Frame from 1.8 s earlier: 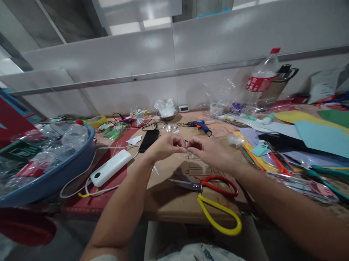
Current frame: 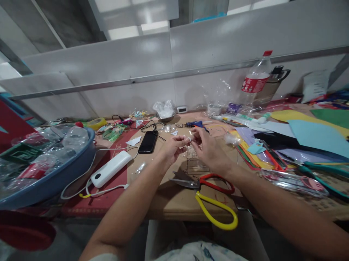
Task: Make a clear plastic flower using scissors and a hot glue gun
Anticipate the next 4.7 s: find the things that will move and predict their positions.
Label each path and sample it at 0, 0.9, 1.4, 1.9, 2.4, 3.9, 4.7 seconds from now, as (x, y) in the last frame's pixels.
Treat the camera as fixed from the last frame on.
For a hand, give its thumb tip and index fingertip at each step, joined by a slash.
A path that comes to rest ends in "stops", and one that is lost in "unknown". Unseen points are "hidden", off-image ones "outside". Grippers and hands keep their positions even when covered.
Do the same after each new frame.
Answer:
scissors with red and yellow handles: (201, 189) (201, 189) (202, 155) (198, 153) (198, 151) (197, 151) (197, 188)
small clear plastic piece: (190, 138) (168, 129) (173, 129) (173, 130) (178, 132) (174, 134) (168, 132)
left hand: (193, 139)/(187, 141) (170, 126)/(166, 128) (176, 127)/(170, 130) (175, 128)/(171, 130) (181, 131)/(175, 134) (178, 134)/(173, 134) (167, 131)/(165, 129)
right hand: (193, 142)/(190, 132) (214, 198)/(200, 187) (201, 171)/(196, 164) (192, 162)/(192, 159) (190, 157)/(188, 150) (187, 155)/(193, 160) (203, 195)/(198, 184)

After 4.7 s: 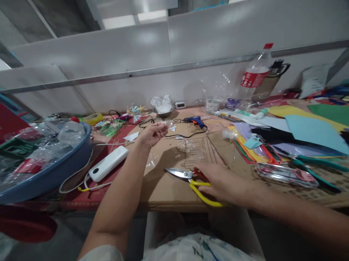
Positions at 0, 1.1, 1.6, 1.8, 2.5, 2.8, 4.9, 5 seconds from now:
scissors with red and yellow handles: (194, 181) (193, 179) (193, 179) (193, 179) (193, 180) (194, 180) (196, 142) (196, 142)
small clear plastic piece: (166, 127) (183, 137) (188, 139) (189, 136) (179, 131) (171, 126) (183, 127) (183, 127)
left hand: (165, 125)/(163, 123) (187, 133)/(180, 134) (190, 140)/(187, 143) (192, 135)/(189, 136) (183, 126)/(179, 129) (174, 121)/(170, 124) (184, 124)/(181, 126) (183, 124)/(180, 126)
right hand: (200, 187)/(195, 177) (234, 181)/(227, 182) (188, 137)/(190, 141) (187, 133)/(191, 138) (202, 190)/(197, 177) (207, 190)/(194, 178) (185, 146)/(185, 141) (186, 145)/(185, 141)

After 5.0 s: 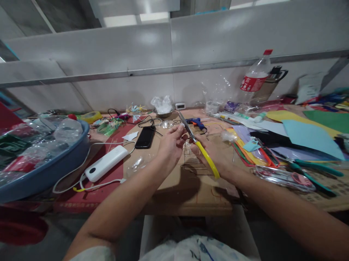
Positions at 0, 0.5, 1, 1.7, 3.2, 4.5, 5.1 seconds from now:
scissors with red and yellow handles: (197, 144) (200, 144) (200, 144) (203, 147) (206, 151) (189, 161) (187, 177)
small clear plastic piece: (184, 128) (185, 129) (184, 129) (181, 133) (182, 138) (160, 152) (168, 125)
left hand: (185, 125)/(181, 127) (186, 125)/(182, 127) (185, 126)/(182, 128) (186, 131)/(179, 134) (188, 138)/(183, 139) (164, 153)/(158, 153) (168, 121)/(166, 122)
right hand: (187, 146)/(186, 142) (188, 147)/(185, 140) (188, 147)/(189, 145) (191, 152)/(194, 151) (195, 157)/(194, 150) (183, 170)/(186, 162) (186, 165)/(188, 169)

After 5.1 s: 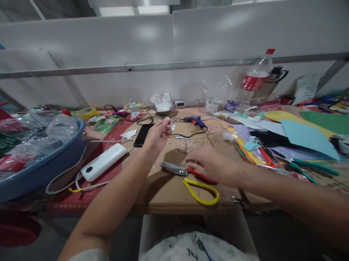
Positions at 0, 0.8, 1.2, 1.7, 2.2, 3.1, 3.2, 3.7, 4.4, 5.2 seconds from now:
small clear plastic piece: (170, 123) (158, 121) (161, 122) (168, 123) (176, 128) (183, 138) (183, 138) (179, 132) (184, 133) (170, 124)
clear plastic petal: (173, 128) (170, 126) (172, 126) (174, 126) (179, 127) (184, 137) (184, 137) (182, 131) (184, 132) (170, 124)
left hand: (170, 119)/(168, 120) (160, 117)/(157, 120) (162, 119)/(160, 120) (170, 120)/(167, 123) (180, 126)/(175, 128) (186, 143)/(187, 144) (187, 144)/(186, 146) (182, 129)/(177, 131) (187, 132)/(184, 131) (173, 122)/(169, 123)
right hand: (188, 164)/(190, 168) (178, 133)/(175, 134) (177, 128)/(175, 128) (211, 181)/(208, 184) (178, 127)/(179, 127) (189, 142)/(187, 143) (190, 142)/(187, 144) (182, 129)/(184, 133) (184, 131)/(187, 134) (197, 183)/(190, 173)

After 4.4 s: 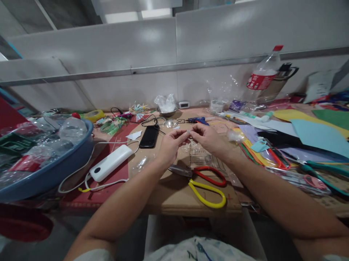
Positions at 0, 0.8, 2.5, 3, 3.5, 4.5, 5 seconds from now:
scissors with red and yellow handles: (195, 178) (194, 177) hidden (207, 129) stops
small clear plastic piece: (189, 134) (174, 126) (196, 113) (197, 112) (196, 113) stops
clear plastic petal: (189, 133) (175, 126) hidden hidden hidden hidden hidden
left hand: (192, 133)/(189, 133) (177, 124)/(173, 125) (197, 111)/(197, 111) (197, 110)/(197, 111) (197, 111)/(196, 111) stops
right hand: (189, 132)/(191, 135) (203, 185)/(195, 174) unknown

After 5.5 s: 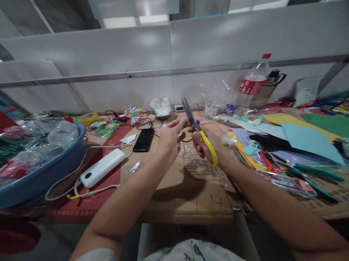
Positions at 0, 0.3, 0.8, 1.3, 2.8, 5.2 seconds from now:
scissors with red and yellow handles: (199, 131) (213, 121) (197, 135) (194, 138) (197, 134) (193, 140)
small clear plastic piece: (185, 121) (191, 130) (183, 125) (181, 125) (185, 126) (181, 125)
left hand: (187, 117)/(185, 120) (192, 126)/(189, 129) (184, 121)/(181, 124) (184, 122)/(180, 124) (187, 123)/(183, 126) (183, 122)/(180, 125)
right hand: (189, 133)/(187, 132) (195, 129)/(201, 120) (186, 136)/(186, 134) (185, 139)/(181, 133) (186, 137)/(186, 133) (184, 140)/(182, 137)

